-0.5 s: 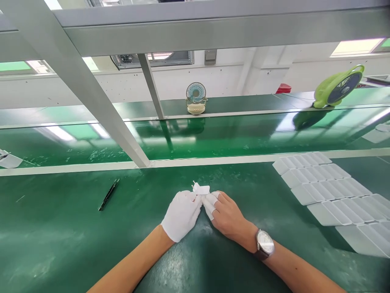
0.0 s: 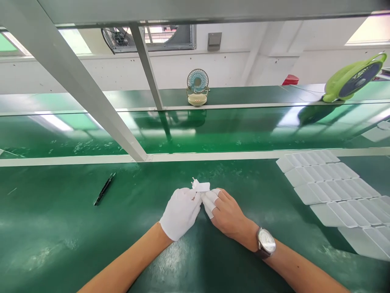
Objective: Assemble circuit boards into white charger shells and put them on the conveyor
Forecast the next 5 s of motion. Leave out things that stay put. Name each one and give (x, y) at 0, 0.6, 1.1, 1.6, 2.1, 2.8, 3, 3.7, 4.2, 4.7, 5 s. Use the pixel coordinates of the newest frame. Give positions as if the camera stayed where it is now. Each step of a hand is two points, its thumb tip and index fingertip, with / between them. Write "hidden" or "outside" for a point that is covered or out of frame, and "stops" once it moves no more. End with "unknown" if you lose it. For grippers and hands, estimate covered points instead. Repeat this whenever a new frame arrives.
white charger shell with plug and circuit board: (202, 189) (193, 202) (173, 213) (171, 217) (179, 204) (193, 190) (197, 194) (190, 207) (189, 210) (190, 200) (195, 197)
left hand: (197, 200)/(197, 204) (198, 204)/(192, 188) (205, 210)/(203, 193) (207, 214)/(205, 204) (204, 208)/(204, 192) (197, 198)/(191, 178) (200, 201)/(193, 179) (204, 208)/(202, 192) (203, 210)/(208, 195) (203, 209)/(202, 184) (202, 200)/(200, 185)
right hand: (211, 207)/(211, 215) (205, 201)/(197, 193) (206, 194)/(199, 200) (206, 196)/(199, 202) (209, 194)/(203, 187) (209, 195)/(201, 186) (207, 197)/(199, 188) (207, 194)/(195, 197) (207, 195)/(195, 195) (210, 194)/(202, 185) (206, 203)/(198, 192)

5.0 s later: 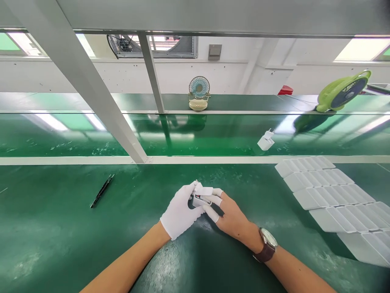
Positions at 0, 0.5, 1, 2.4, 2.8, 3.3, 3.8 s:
white charger shell with plug and circuit board: (202, 196) (213, 196) (216, 201) hidden (245, 151) stops
empty white charger shell: (325, 220) (325, 220) (325, 220) (325, 220) (325, 220) (325, 220) (256, 176)
right hand: (207, 206)/(200, 195) (206, 209)/(202, 198) (217, 194)/(211, 185) (216, 195)/(217, 195) unknown

